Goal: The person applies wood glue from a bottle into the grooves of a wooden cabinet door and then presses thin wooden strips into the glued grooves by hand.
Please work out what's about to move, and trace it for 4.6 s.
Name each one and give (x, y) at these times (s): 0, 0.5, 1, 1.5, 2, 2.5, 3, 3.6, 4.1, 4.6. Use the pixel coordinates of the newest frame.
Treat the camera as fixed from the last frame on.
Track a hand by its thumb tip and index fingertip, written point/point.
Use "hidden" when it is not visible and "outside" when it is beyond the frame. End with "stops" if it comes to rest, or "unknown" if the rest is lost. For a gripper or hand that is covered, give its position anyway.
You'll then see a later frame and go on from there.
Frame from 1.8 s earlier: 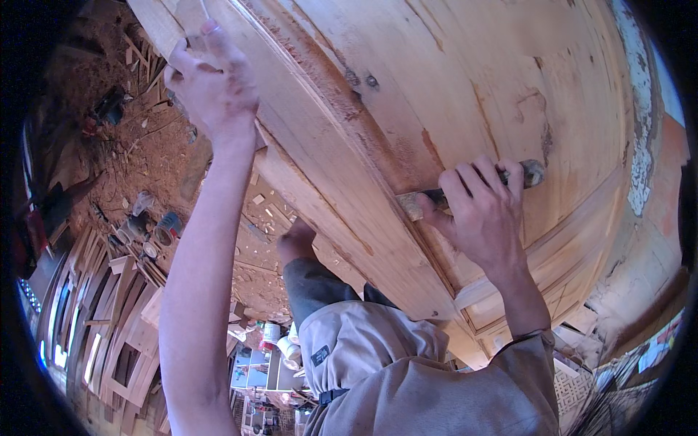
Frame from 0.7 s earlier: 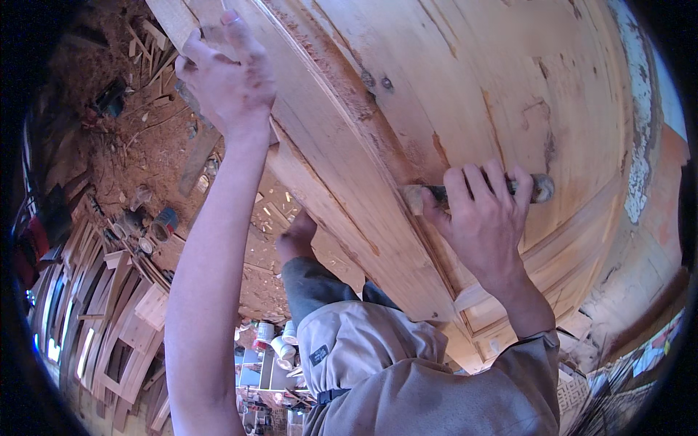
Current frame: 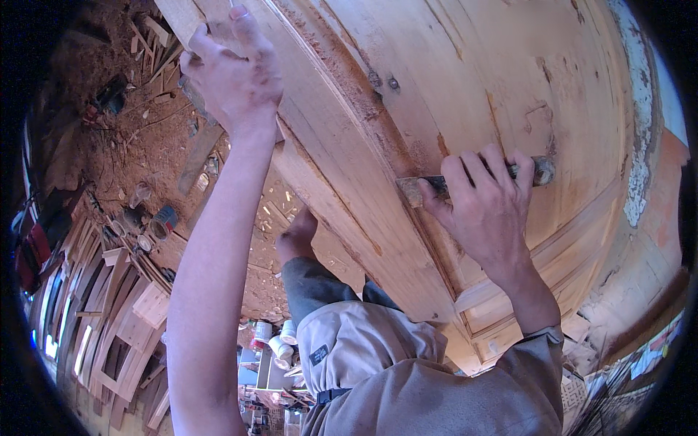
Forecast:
metal putty knife: (474, 182) (474, 175) (473, 168) (475, 157) (470, 145) (460, 128) (458, 118) stops
right hand: (433, 183)/(456, 181) (432, 177)/(456, 172) (426, 167)/(451, 161) (428, 153)/(454, 149) (424, 143)/(448, 138) (414, 128)/(434, 124) (408, 119)/(433, 111) (411, 114)/(430, 102) (406, 116)/(425, 106) (407, 117)/(424, 108)

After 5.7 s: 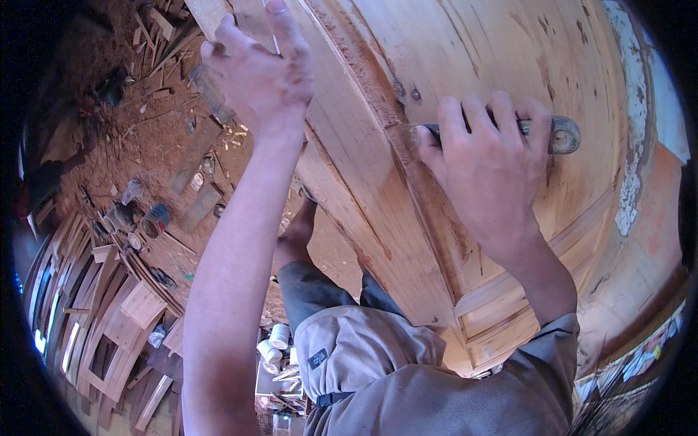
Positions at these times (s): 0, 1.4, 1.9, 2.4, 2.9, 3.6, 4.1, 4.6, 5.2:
metal putty knife: (485, 135) (487, 149) (481, 162) (494, 171) (483, 180) (490, 190) (494, 196) (488, 202) (489, 213)
right hand: (445, 126)/(456, 126) (437, 140)/(461, 138) (433, 157)/(454, 154) (447, 161)/(468, 161) (440, 176)/(458, 173) unknown

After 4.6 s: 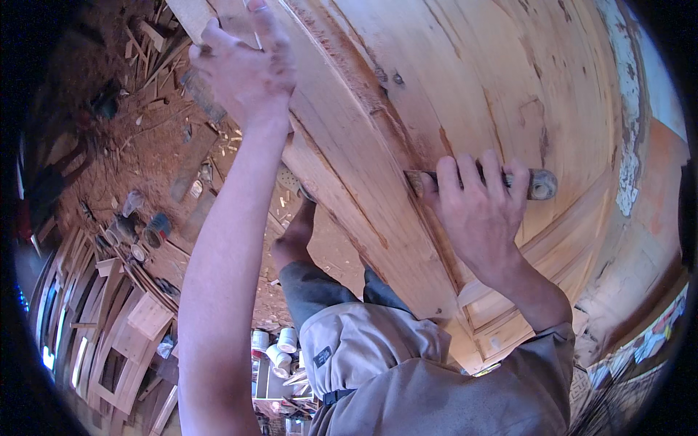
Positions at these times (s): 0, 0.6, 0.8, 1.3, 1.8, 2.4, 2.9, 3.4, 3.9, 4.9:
metal putty knife: (480, 182) (483, 194) (483, 193) (484, 207) (498, 221) (487, 225) (486, 219) (485, 212) (484, 201) (492, 222)
right hand: (437, 177)/(456, 183) (453, 189)/(461, 193) (458, 189)/(463, 192) (457, 206)/(462, 203) (472, 218)/(477, 217) (464, 225)/(468, 224) (463, 220)/(466, 218) (459, 212)/(464, 209) (459, 202)/(465, 201) (461, 221)/(474, 219)

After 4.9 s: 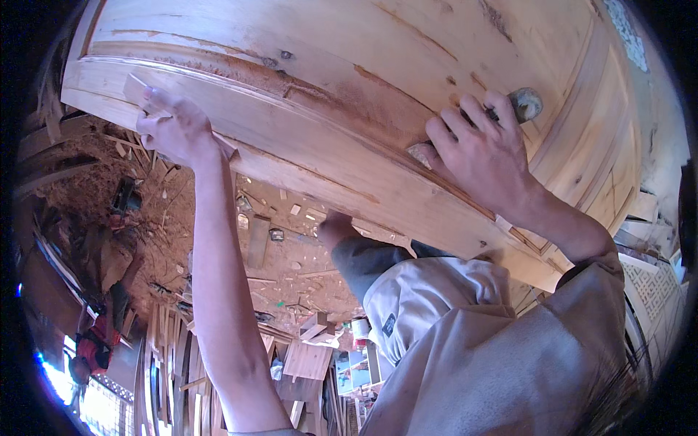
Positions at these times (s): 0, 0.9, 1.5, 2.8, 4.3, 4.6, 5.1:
metal putty knife: (476, 129) (459, 128) (456, 120) (509, 193) (537, 180) stops
thin wooden strip: (178, 118) (177, 117) (178, 114) (225, 225) (274, 305) (261, 306) (205, 224)
small white glue bottle: hidden hidden hidden (592, 302) (565, 251) (570, 250) (638, 250)
left hand: (150, 86)/(149, 119) (154, 89)/(153, 115) (147, 88)/(151, 117) (226, 215)/(206, 219) (268, 308)/(248, 306) (266, 301)/(251, 296) (221, 250)/(186, 234)
right hand: (441, 144)/(452, 135) (433, 139)/(436, 136) (429, 131)/(431, 126) (499, 181)/(505, 162) (549, 225)/(555, 228) (563, 229)/(562, 227) (598, 188)/(595, 173)

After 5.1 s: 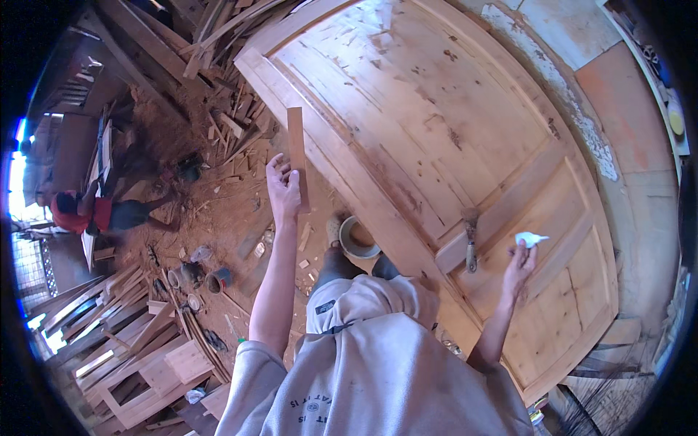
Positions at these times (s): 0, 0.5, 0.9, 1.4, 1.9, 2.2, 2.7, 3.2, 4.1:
thin wooden strip: (298, 158) (303, 123) (335, 117) (359, 94) (391, 110) (394, 107) (393, 112) (388, 116) (395, 114)
small white glue bottle: (529, 239) (481, 246) (414, 318) (373, 270) (388, 206) (387, 196) (377, 187) (367, 187) (357, 162)
left hand: (295, 172)/(286, 157) (291, 130)/(294, 124) (330, 121)/(333, 110) (357, 92)/(360, 91) (395, 101)/(390, 108) (396, 100)/(398, 106) (403, 100)/(408, 108) (399, 95)/(409, 110) (397, 101)/(405, 123)
right hand: (522, 243)/(524, 237) (460, 264)/(468, 257) (399, 323)/(401, 322) (367, 289)/(374, 287) (386, 243)/(389, 242) (382, 221)/(389, 222) (374, 196)/(382, 201) (362, 189)/(372, 196) (351, 170)/(359, 173)

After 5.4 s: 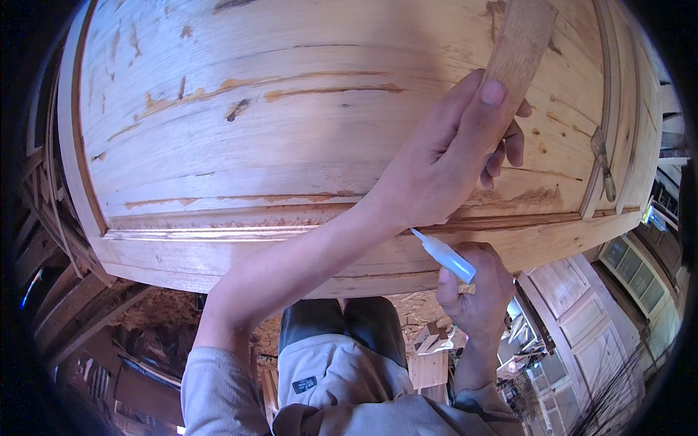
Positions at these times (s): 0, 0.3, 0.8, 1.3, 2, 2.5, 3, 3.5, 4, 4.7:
thin wooden strip: (496, 96) (497, 100) (502, 106) (501, 106) (498, 104) (498, 105) (480, 99) (478, 98) (482, 100) (487, 103)
small white glue bottle: (448, 258) (455, 261) (456, 261) (459, 261) (461, 263) (464, 265) stops
left hand: (488, 75)/(521, 115) (493, 82)/(518, 121) (497, 92)/(517, 125) (503, 98)/(518, 125) (497, 96)/(515, 120) (496, 95)/(514, 121) (480, 75)/(502, 101) (481, 83)/(502, 105) (483, 84)/(501, 106) (487, 93)/(500, 114)
right hand: (443, 267)/(458, 257) (449, 270)/(464, 258) (451, 269)/(465, 256) (453, 270)/(467, 257) (455, 271)/(469, 259) (456, 272)/(470, 258) (455, 275)/(472, 262) (457, 274)/(471, 261) (459, 272)/(473, 260) (463, 272)/(476, 259)

